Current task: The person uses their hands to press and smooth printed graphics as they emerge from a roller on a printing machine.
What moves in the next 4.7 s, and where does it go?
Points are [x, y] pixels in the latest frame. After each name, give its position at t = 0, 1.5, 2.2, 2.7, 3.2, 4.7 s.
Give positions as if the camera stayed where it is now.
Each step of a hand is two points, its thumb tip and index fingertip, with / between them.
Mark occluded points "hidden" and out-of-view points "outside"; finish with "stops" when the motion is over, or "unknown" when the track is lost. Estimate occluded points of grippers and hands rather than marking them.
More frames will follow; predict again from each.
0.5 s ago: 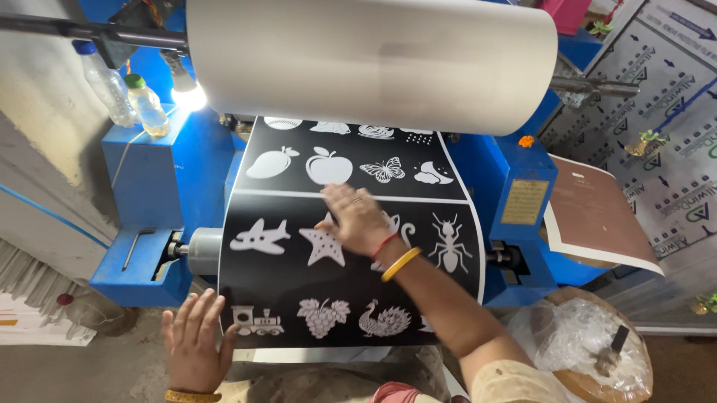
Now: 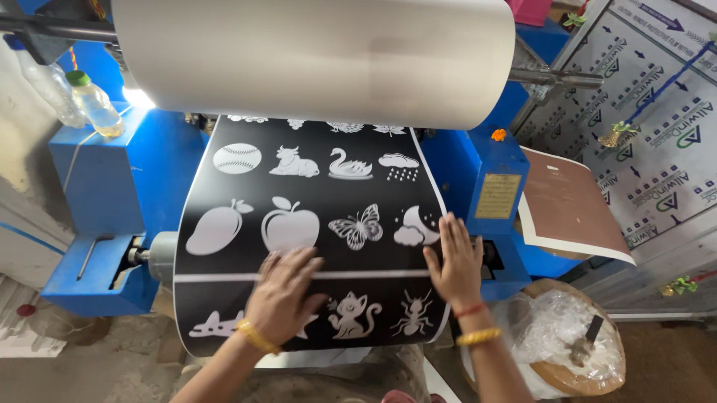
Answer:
left hand: [323, 296]/[318, 258] [208, 333]/[185, 301] [361, 302]/[359, 261] [367, 239]/[357, 201] [217, 292]/[194, 258] [392, 239]/[386, 198]
right hand: [426, 247]/[444, 217] [256, 280]/[248, 232] [430, 272]/[451, 239] [423, 298]/[441, 261] [323, 298]/[322, 255] [425, 309]/[441, 276]

